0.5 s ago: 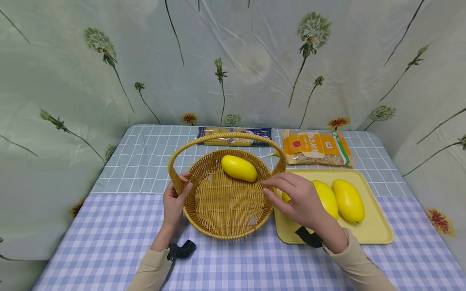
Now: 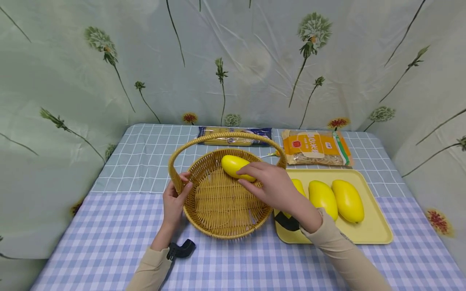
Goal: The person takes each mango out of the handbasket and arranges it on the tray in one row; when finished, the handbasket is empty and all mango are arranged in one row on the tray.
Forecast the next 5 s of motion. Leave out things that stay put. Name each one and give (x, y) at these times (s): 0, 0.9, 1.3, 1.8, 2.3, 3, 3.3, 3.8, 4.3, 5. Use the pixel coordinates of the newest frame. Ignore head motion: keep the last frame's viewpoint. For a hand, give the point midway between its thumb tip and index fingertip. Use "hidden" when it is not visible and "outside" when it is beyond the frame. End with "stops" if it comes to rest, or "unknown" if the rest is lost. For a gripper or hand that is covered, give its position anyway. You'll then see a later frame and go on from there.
yellow mango: (238, 167) (236, 167) (237, 169) (238, 172) (238, 176) (238, 185) (237, 187) (237, 190) (234, 194) (230, 189)
right hand: (236, 179) (223, 166) (224, 166) (225, 169) (227, 170) (226, 179) (225, 183) (224, 186) (220, 189) (220, 185)

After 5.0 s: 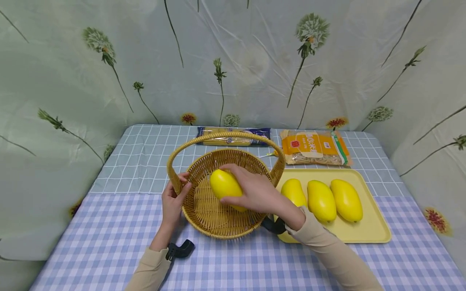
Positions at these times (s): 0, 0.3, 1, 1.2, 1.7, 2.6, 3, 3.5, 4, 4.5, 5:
yellow mango: (229, 189) (231, 190) (250, 194) (261, 195) (306, 189) (369, 178) (377, 183) (374, 189) (370, 193) (367, 195) (366, 196)
right hand: (218, 185) (222, 186) (244, 194) (258, 195) (310, 187) (375, 173) (382, 174) (379, 179) (373, 184) (371, 185) (370, 186)

